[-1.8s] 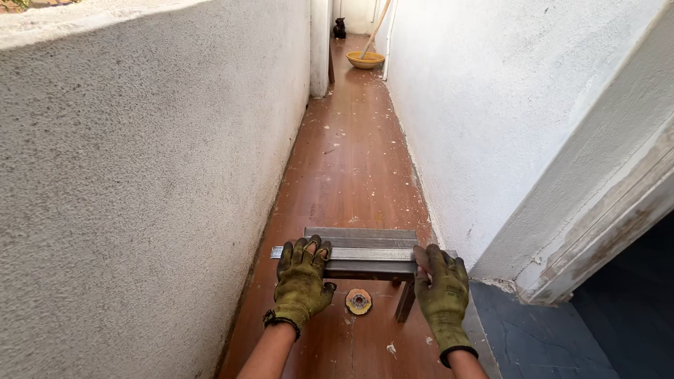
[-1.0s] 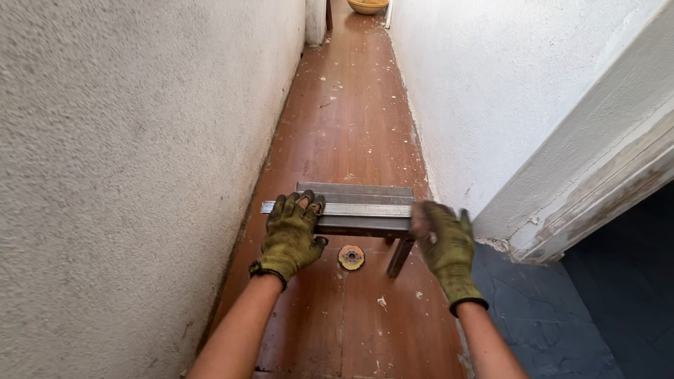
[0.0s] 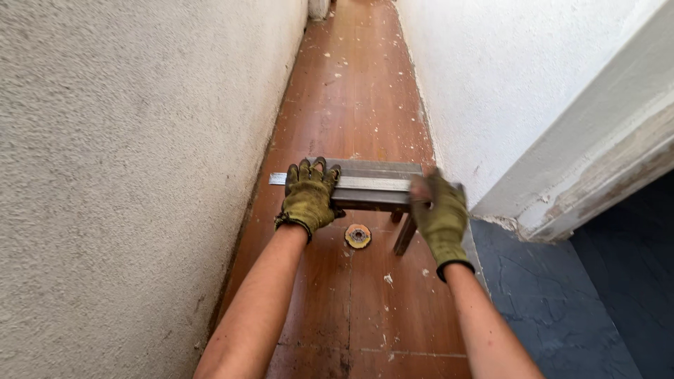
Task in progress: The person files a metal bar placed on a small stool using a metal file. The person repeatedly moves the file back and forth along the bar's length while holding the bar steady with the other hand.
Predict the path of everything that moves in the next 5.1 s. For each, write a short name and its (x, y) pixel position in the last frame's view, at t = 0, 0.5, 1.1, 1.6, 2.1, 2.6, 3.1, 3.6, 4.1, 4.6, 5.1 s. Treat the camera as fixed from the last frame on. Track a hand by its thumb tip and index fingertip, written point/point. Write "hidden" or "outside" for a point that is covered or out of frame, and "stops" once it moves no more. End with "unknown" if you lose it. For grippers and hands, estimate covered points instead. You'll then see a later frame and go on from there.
reddish-brown sanding block: (421, 191) (421, 192) (426, 195) (423, 192) (415, 193) (421, 191) (422, 192) (427, 197) (442, 194) (434, 194) (422, 193)
right hand: (410, 182)/(425, 167) (410, 188)/(417, 178) (420, 200)/(436, 183) (407, 210)/(423, 180) (400, 206)/(419, 178) (417, 189)/(420, 180) (412, 196)/(423, 174) (412, 203)/(429, 181) (429, 192)/(450, 173) (433, 186)/(426, 183) (416, 192)/(421, 187)

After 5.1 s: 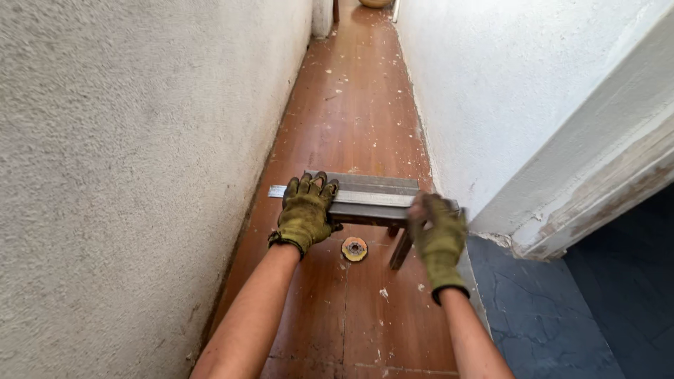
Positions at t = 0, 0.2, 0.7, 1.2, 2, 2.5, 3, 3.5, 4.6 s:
reddish-brown sanding block: (418, 208) (424, 208) (423, 205) (383, 202) (402, 211) (422, 211) (415, 213) (418, 210) (420, 204)
right hand: (412, 208)/(417, 202) (413, 210)/(413, 202) (410, 207)/(414, 201) (375, 225)/(382, 197) (397, 223)/(400, 215) (406, 211)/(422, 195) (400, 229)/(405, 200) (428, 225)/(412, 204) (432, 210)/(417, 195)

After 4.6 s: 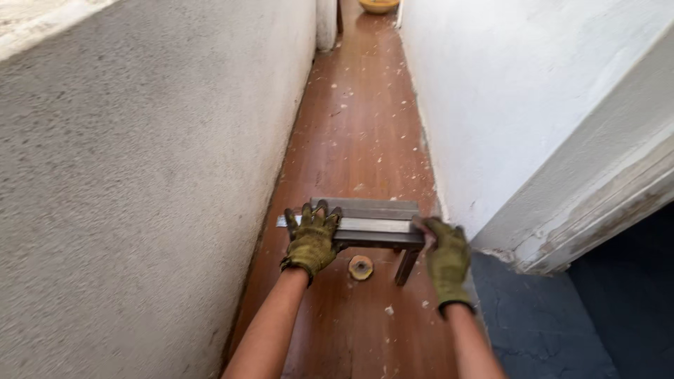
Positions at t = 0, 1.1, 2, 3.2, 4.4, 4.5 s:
reddish-brown sanding block: (422, 230) (428, 235) (389, 236) (402, 233) (425, 231) (408, 233)
right hand: (434, 236)/(419, 221) (441, 249)/(424, 230) (413, 247)/(401, 231) (409, 242)/(405, 229) (418, 234)/(439, 212) (404, 242)/(420, 214)

